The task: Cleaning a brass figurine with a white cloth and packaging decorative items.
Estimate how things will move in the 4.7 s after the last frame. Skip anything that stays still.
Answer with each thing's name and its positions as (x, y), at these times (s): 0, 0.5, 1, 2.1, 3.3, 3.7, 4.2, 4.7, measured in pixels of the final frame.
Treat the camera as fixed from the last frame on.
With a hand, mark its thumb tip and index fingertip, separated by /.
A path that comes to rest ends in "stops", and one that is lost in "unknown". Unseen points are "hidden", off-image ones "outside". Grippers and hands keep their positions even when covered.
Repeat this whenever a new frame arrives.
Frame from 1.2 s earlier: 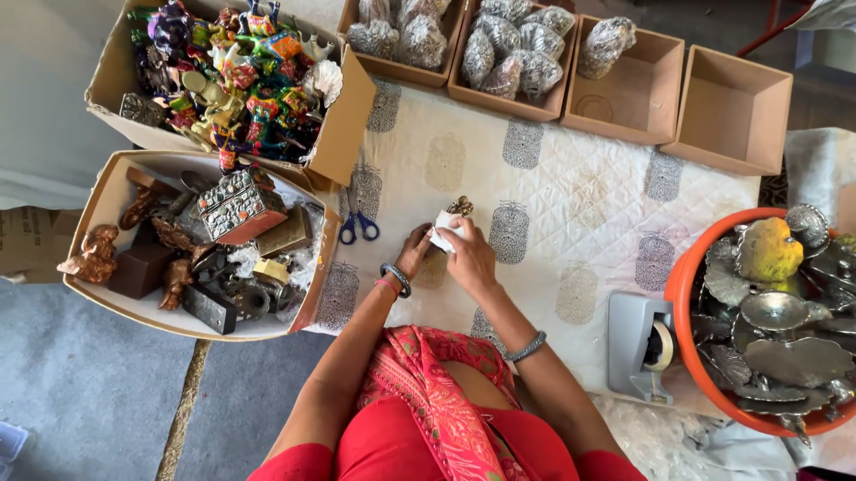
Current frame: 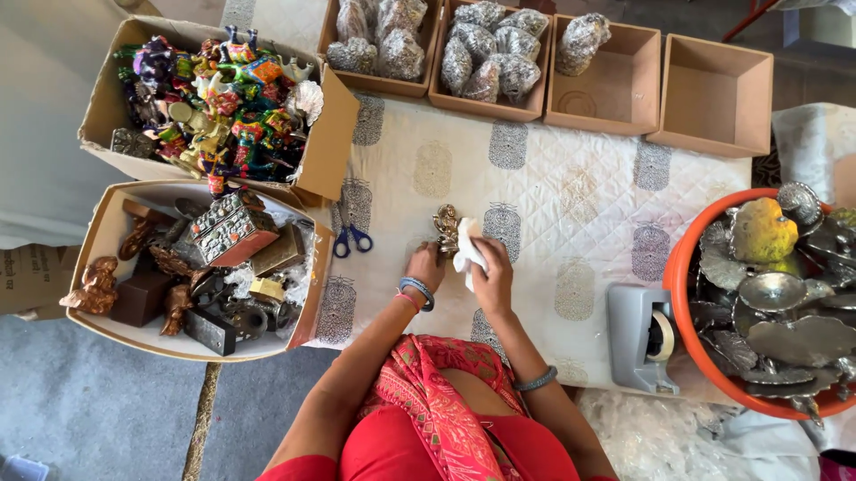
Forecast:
white cloth: (468, 249) (477, 255) (469, 251) (477, 256) (494, 259) (459, 226) (464, 229) (469, 269)
right hand: (477, 258)/(476, 238) (482, 263)/(478, 246) (479, 258)/(473, 241) (481, 257)/(475, 248) (503, 276)/(494, 262) (473, 233)/(459, 230) (478, 237)/(464, 231) (476, 278)/(474, 251)

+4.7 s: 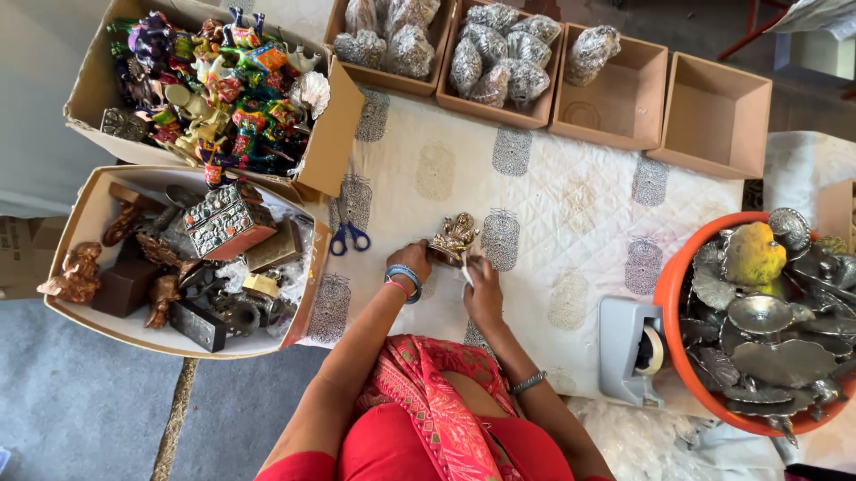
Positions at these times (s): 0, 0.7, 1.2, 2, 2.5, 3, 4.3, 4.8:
white cloth: (467, 271) (466, 242) (472, 274) (470, 259) (461, 244) (461, 246) (453, 255) (450, 259)
left hand: (427, 255)/(426, 247) (442, 260)/(431, 224) (459, 257)/(441, 223) (459, 259)/(439, 220) (448, 257)/(429, 220) (442, 253)/(428, 223) stops
right hand: (472, 280)/(473, 253) (470, 259)/(468, 234) (478, 281)/(474, 263) (469, 281)/(460, 256) (467, 258)/(468, 240) (463, 256)/(463, 236) (461, 260)/(454, 242) (458, 267)/(445, 248)

